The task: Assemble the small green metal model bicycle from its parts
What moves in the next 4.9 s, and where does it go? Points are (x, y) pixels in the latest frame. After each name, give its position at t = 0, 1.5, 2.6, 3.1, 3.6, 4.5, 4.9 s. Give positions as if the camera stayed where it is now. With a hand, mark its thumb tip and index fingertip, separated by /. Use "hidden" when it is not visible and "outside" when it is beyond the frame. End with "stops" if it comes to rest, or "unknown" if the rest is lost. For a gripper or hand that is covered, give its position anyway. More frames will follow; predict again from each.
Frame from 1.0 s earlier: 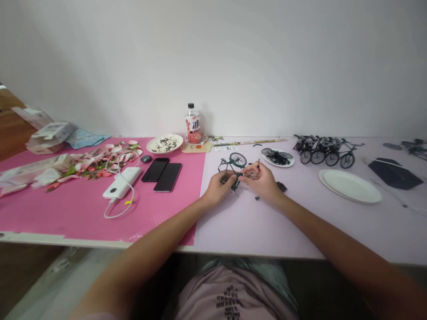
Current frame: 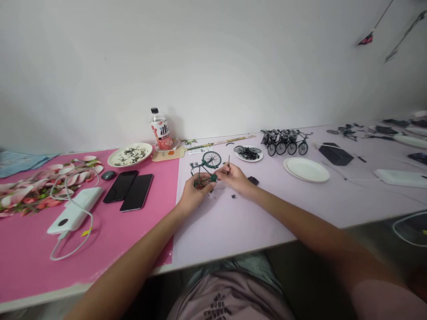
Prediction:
small green model bicycle: (206, 170) (211, 170) (204, 167) (193, 163) (187, 162) (195, 164) (196, 166)
small thin black screwdriver: (229, 163) (230, 162) (226, 166) (224, 171) (222, 175) hidden hidden
left hand: (216, 183)/(209, 178) (214, 182)/(211, 180) (212, 180)/(206, 173) (204, 174)/(200, 167) (200, 169)/(195, 166) (210, 173)/(203, 167) (212, 175)/(205, 170)
right hand: (216, 173)/(228, 172) (215, 175)/(229, 171) (213, 180)/(226, 175) (216, 183)/(228, 179) (211, 198)/(215, 195) (208, 196)/(209, 205) (214, 181)/(220, 183)

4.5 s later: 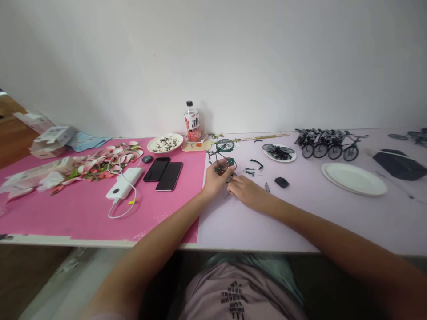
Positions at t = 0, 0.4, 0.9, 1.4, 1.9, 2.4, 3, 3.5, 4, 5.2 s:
small green model bicycle: (222, 156) (224, 159) (230, 160) (232, 160) (234, 163) (234, 164) (228, 161) stops
small thin black screwdriver: hidden hidden (256, 166) (262, 160) (259, 162) (258, 159) (248, 163) (248, 172) (244, 174) (243, 173)
left hand: (237, 167)/(230, 160) (239, 169)/(231, 163) (243, 173)/(237, 167) (243, 175)/(239, 168) (240, 176)/(240, 170) (238, 178)/(238, 173) (234, 175)/(234, 169) (232, 174)/(232, 168) stops
right hand: (232, 189)/(232, 197) (241, 175)/(247, 177) (242, 173)/(253, 173) (241, 172)/(258, 169) (240, 175)/(257, 166) (238, 177)/(256, 168) (248, 167)/(247, 171) (242, 173)/(239, 174) (242, 175)/(236, 177) (241, 173)/(241, 176)

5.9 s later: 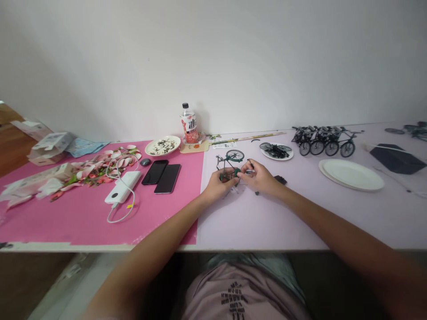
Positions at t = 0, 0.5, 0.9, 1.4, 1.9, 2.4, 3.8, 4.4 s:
small thin black screwdriver: (248, 172) (248, 174) (246, 180) (244, 182) stops
right hand: (239, 175)/(251, 172) (246, 186)/(248, 183) (246, 191)/(246, 190) stops

